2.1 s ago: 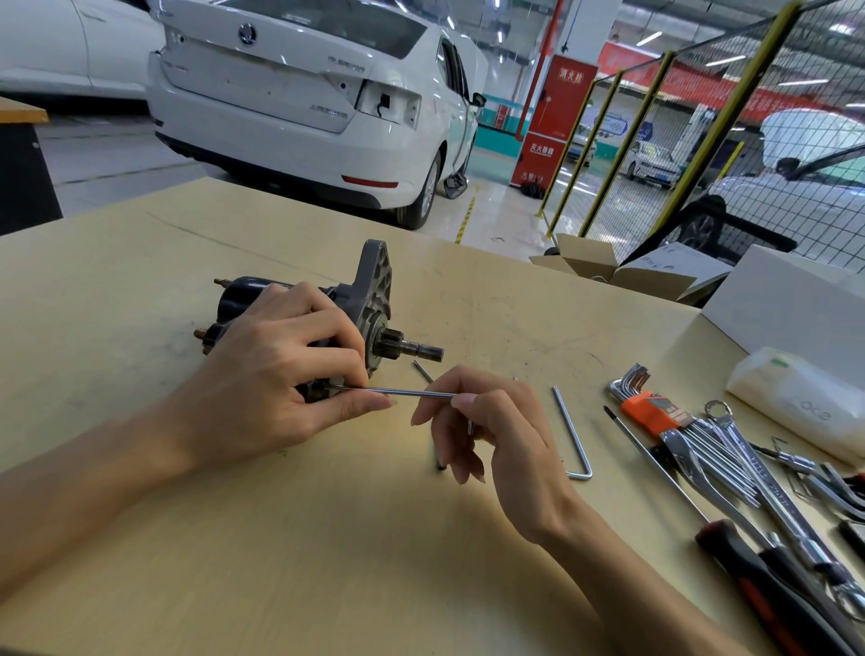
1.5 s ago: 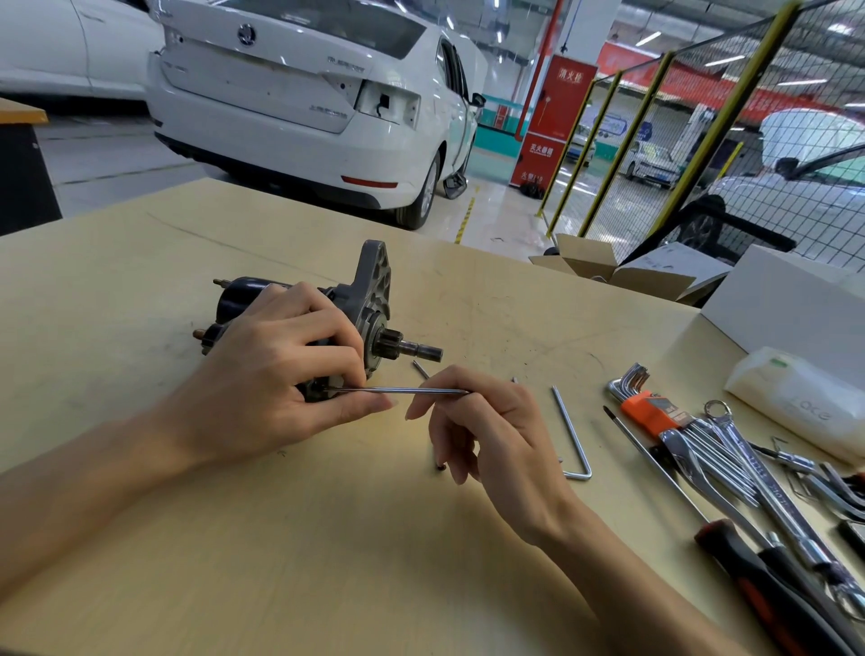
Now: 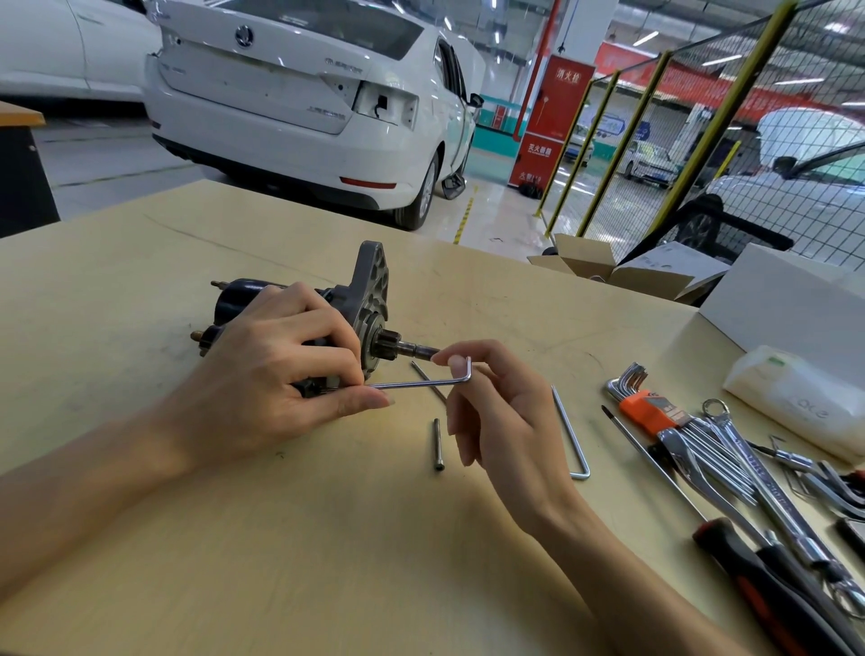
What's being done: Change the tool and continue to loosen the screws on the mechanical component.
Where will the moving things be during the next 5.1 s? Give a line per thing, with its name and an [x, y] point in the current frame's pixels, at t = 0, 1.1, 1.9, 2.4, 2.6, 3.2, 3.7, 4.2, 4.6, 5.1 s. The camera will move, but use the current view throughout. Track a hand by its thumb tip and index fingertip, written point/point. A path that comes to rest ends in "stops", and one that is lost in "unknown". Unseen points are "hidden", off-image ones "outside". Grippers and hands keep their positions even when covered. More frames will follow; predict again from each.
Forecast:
right hand: [458, 361]/[435, 371] [447, 373]/[418, 438] [457, 403]/[411, 415] [453, 388]/[411, 402] [453, 388]/[410, 402] [453, 386]/[411, 396] [458, 349]/[431, 430] [441, 398]/[424, 433] [458, 400]/[414, 416] [455, 371]/[426, 375]

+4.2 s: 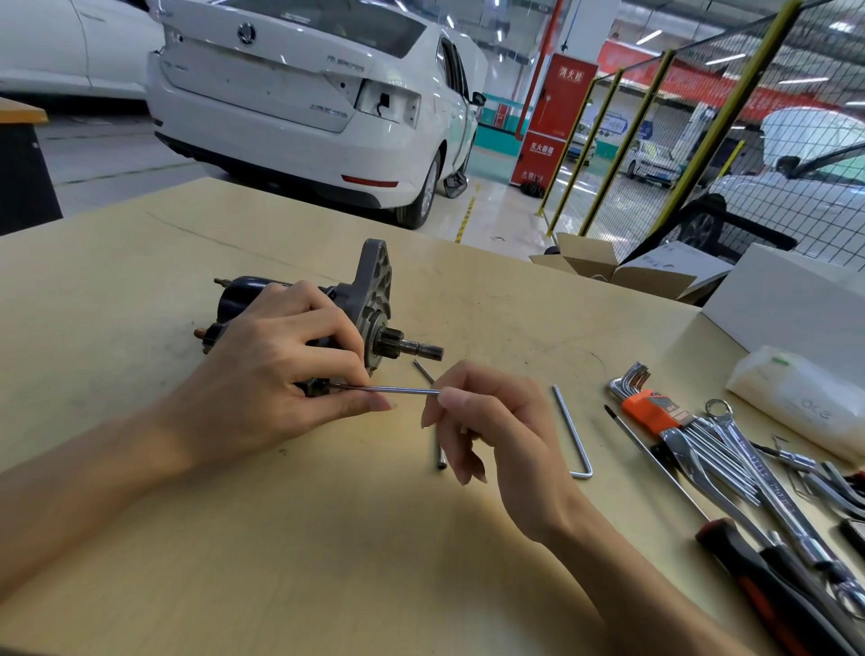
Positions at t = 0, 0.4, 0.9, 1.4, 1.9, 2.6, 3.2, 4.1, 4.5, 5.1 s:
small silver L-shaped hex key: [412, 391] [413, 383] [418, 369] [417, 380] [411, 390] [410, 391] [414, 394] stops
left hand: [386, 400]/[365, 398] [386, 395]/[362, 396] [385, 379]/[359, 390] [386, 396]/[359, 397] [386, 400]/[360, 388] [384, 403]/[359, 385] [388, 393]/[361, 394] [386, 388]/[361, 392] [384, 381]/[358, 393] [386, 392]/[359, 394]
right hand: [444, 396]/[427, 431] [462, 399]/[417, 415] [458, 370]/[429, 373] [465, 359]/[433, 371] [440, 361]/[441, 436] [441, 360]/[438, 435] [430, 363]/[422, 437] [454, 404]/[418, 424] [451, 405]/[410, 421] [465, 342]/[432, 413]

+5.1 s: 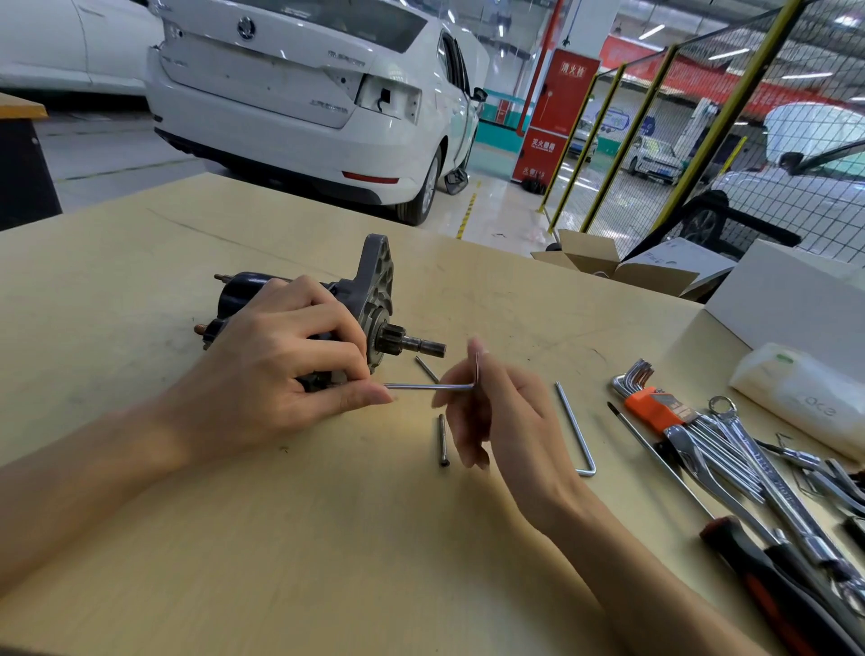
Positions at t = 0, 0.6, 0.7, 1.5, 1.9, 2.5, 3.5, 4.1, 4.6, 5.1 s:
right hand: [468, 339]/[435, 410] [461, 402]/[425, 421] [462, 399]/[424, 420] [456, 385]/[421, 388] [470, 337]/[429, 423] [451, 405]/[422, 435] [456, 395]/[416, 412] [455, 350]/[427, 399] [452, 364]/[431, 438] [458, 402]/[410, 416]

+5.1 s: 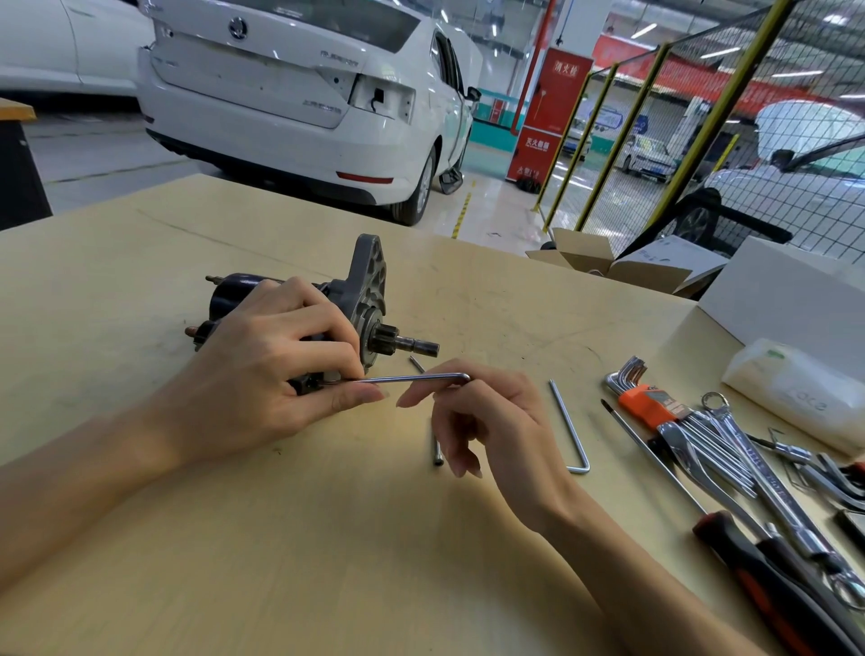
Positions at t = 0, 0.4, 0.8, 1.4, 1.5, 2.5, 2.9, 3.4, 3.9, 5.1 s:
right hand: [451, 401]/[403, 416] [449, 393]/[402, 406] [449, 391]/[405, 403] [461, 336]/[422, 421] [456, 344]/[424, 425] [458, 385]/[414, 397] [462, 352]/[424, 372] [441, 378]/[428, 424] [454, 394]/[411, 408] [452, 348]/[431, 427]

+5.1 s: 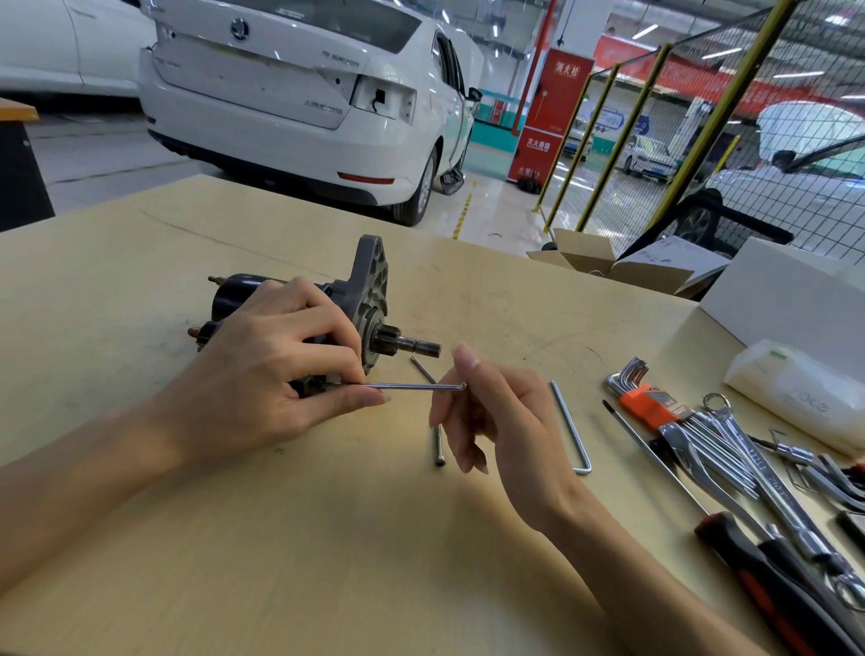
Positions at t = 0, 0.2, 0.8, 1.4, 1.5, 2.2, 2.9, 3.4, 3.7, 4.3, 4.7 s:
right hand: [455, 349]/[433, 427] [448, 373]/[429, 423] [462, 392]/[419, 402] [467, 349]/[419, 399] [471, 344]/[418, 411] [454, 370]/[421, 426] [462, 393]/[418, 403] [462, 389]/[417, 399] [461, 365]/[423, 358] [455, 360]/[419, 422] [454, 394]/[417, 407]

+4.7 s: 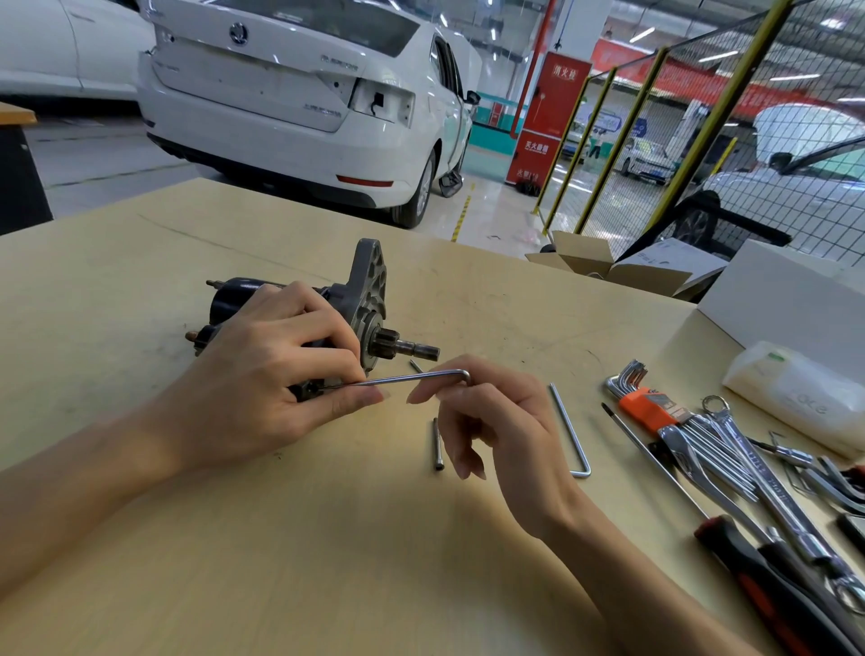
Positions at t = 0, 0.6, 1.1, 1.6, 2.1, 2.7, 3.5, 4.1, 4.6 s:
small silver L-shaped hex key: [411, 377] [413, 373] [410, 381] [401, 382] [414, 386] [410, 388] [411, 389] [414, 389] [456, 373]
left hand: [381, 390]/[359, 395] [380, 384]/[358, 392] [380, 395]/[360, 398] [379, 394]/[357, 397] [378, 427]/[356, 389] [340, 402]/[327, 364] [349, 378]/[309, 378] [359, 379]/[325, 376] [388, 409]/[374, 397]
right hand: [453, 397]/[415, 411] [454, 365]/[417, 366] [461, 342]/[415, 423] [444, 363]/[412, 426] [445, 355]/[430, 419] [446, 354]/[432, 419] [445, 354]/[432, 417] [447, 351]/[430, 412] [480, 335]/[444, 367]

